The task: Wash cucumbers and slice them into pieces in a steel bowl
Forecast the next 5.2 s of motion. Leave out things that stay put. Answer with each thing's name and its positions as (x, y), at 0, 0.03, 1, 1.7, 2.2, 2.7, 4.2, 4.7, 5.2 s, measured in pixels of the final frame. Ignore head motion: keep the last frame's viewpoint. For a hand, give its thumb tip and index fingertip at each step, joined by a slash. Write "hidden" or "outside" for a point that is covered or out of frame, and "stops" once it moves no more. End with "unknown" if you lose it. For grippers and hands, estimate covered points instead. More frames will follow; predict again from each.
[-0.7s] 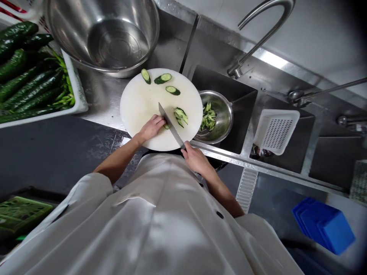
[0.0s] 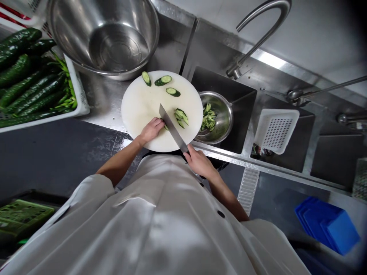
steel cleaver: (174, 130) (173, 129) hidden (179, 131) (180, 134) (176, 131) (189, 120) (234, 109) (183, 127)
cucumber chunk: (147, 79) (147, 79) (148, 81) (167, 123) (167, 127) (166, 126) hidden hidden hidden
cucumber chunk: (173, 92) (173, 92) (173, 92) (173, 92) (173, 92) (173, 92) (162, 96) (162, 127) (167, 125)
left hand: (163, 126)/(166, 127) (163, 126)/(166, 127) (152, 91)/(151, 84) (164, 125)/(169, 123) (164, 128)/(169, 128) (163, 127)/(168, 128) (166, 102)/(163, 98) (158, 129)/(165, 125) (164, 128)/(169, 127)

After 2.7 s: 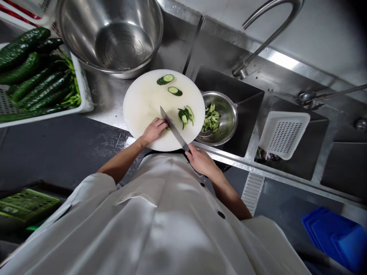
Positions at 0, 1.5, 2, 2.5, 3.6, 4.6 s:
steel cleaver: (175, 131) (190, 120) (237, 110) (182, 127) (178, 130) (171, 127)
cucumber chunk: (175, 91) (163, 95) (162, 126) (167, 125) (169, 126) (165, 125)
left hand: (163, 126)/(168, 127) (167, 100)/(165, 96) (158, 128)/(165, 124) (164, 127)/(170, 126) stops
right hand: (187, 153)/(187, 150) (198, 140)/(197, 136) (225, 132)/(224, 132) (196, 153)/(196, 149) (187, 152)/(187, 148) (184, 150)/(184, 146)

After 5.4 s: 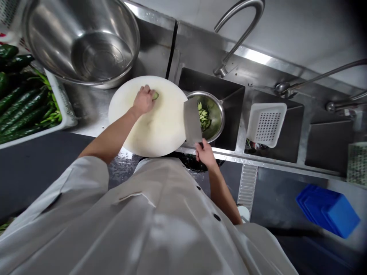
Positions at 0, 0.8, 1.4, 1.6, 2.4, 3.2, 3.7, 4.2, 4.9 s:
steel cleaver: (193, 122) (166, 134) (162, 132) (166, 134) (163, 132) (166, 125) (199, 119) (208, 120) (249, 145)
cucumber chunk: (153, 95) (158, 130) (159, 128) (159, 130) (159, 128) (157, 128) hidden hidden hidden
left hand: (156, 100)/(156, 96) (156, 134)/(161, 130) (154, 131)/(159, 131) (154, 130)/(158, 131) (154, 130)/(157, 132) (149, 129)/(152, 130) (129, 129)/(132, 126) (217, 153)/(226, 141) (210, 104)/(206, 96)
right hand: (194, 142)/(194, 143) (180, 158)/(180, 154) (178, 156)/(177, 152) (177, 156)/(177, 151) (175, 154)/(175, 149) (178, 151)/(177, 147) (201, 139)/(200, 138) (214, 147)/(220, 143) (246, 171)/(250, 168)

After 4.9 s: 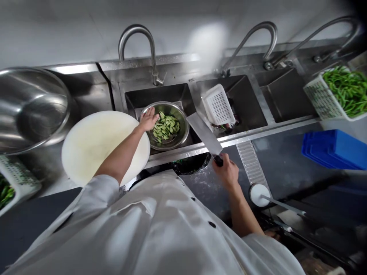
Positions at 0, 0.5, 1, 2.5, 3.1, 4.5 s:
steel cleaver: (205, 135) (163, 142) (119, 150) (118, 148) (114, 146) (157, 162)
white basket of cucumbers: (13, 186) outside outside outside stops
long cucumber: hidden hidden hidden hidden outside (63, 156)
long cucumber: hidden hidden hidden hidden outside (100, 162)
long cucumber: hidden hidden hidden hidden outside (100, 169)
left hand: (157, 115)/(154, 109) (41, 176)/(27, 178) (35, 191)/(39, 189) outside unknown

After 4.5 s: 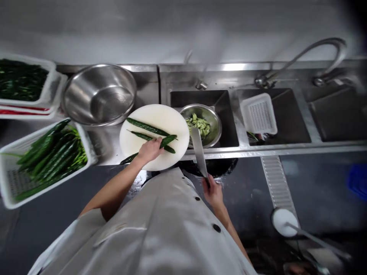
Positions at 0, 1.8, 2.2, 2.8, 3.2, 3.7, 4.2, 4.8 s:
steel cleaver: (199, 153) (196, 148) (202, 154) (201, 157) (183, 143) (175, 135) (209, 145) (258, 196)
long cucumber: (148, 127) (148, 127) (148, 127) (155, 120) (156, 126) (155, 126) (151, 126) (151, 126)
long cucumber: (154, 142) (157, 144) (142, 135) (151, 124) (153, 131) (154, 131) (150, 131) (150, 131)
long cucumber: (149, 149) (138, 143) (141, 141) stops
left hand: (162, 149)/(161, 143) (151, 137)/(143, 135) (142, 127)/(132, 115) (164, 132)/(167, 122) (170, 136)/(168, 126) (168, 136)/(167, 127) (176, 133)/(181, 126) (218, 165)/(225, 162)
right hand: (203, 182)/(203, 178) (201, 168)/(203, 174) (204, 174)/(204, 179) (202, 177)/(203, 183) (186, 164)/(186, 160) (175, 154)/(176, 152) (197, 170)/(198, 171) (239, 207)/(237, 214)

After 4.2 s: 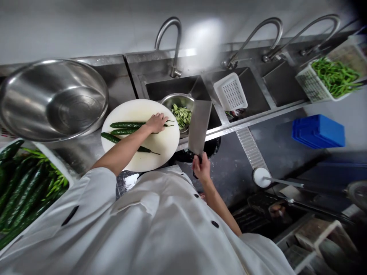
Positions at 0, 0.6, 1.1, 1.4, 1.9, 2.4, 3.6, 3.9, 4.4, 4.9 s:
steel cleaver: (199, 130) (247, 163) (185, 139) (183, 143) (180, 153) (244, 143) (162, 138) (160, 139) (161, 135) (163, 131)
long cucumber: (135, 125) (135, 125) (135, 125) (135, 125) (135, 125) (135, 125) (127, 135) (121, 138) (122, 138) (130, 134)
long cucumber: (133, 131) (133, 131) (133, 131) (133, 131) (133, 131) (133, 131) (132, 142) (128, 143) (132, 143) (137, 139)
long cucumber: (126, 143) (126, 143) (130, 147) (149, 148) (142, 147) (140, 145) (137, 146) (137, 147) (141, 147) (147, 144)
left hand: (163, 127)/(166, 119) (210, 147)/(214, 143) (132, 149)/(136, 142) (157, 149)/(156, 144) (159, 148)/(157, 141) (202, 149)/(203, 149) (148, 147)/(136, 128) (148, 148)/(136, 131) (146, 148)/(136, 132) (146, 139)/(144, 132)
right hand: (194, 157)/(195, 157) (236, 178)/(236, 184) (201, 158)/(200, 157) (199, 163)/(197, 163) (195, 171)/(195, 172) (237, 167)/(239, 173) (176, 153)/(175, 153) (176, 153)/(175, 153) (178, 148)/(177, 148) (182, 147)/(182, 144)

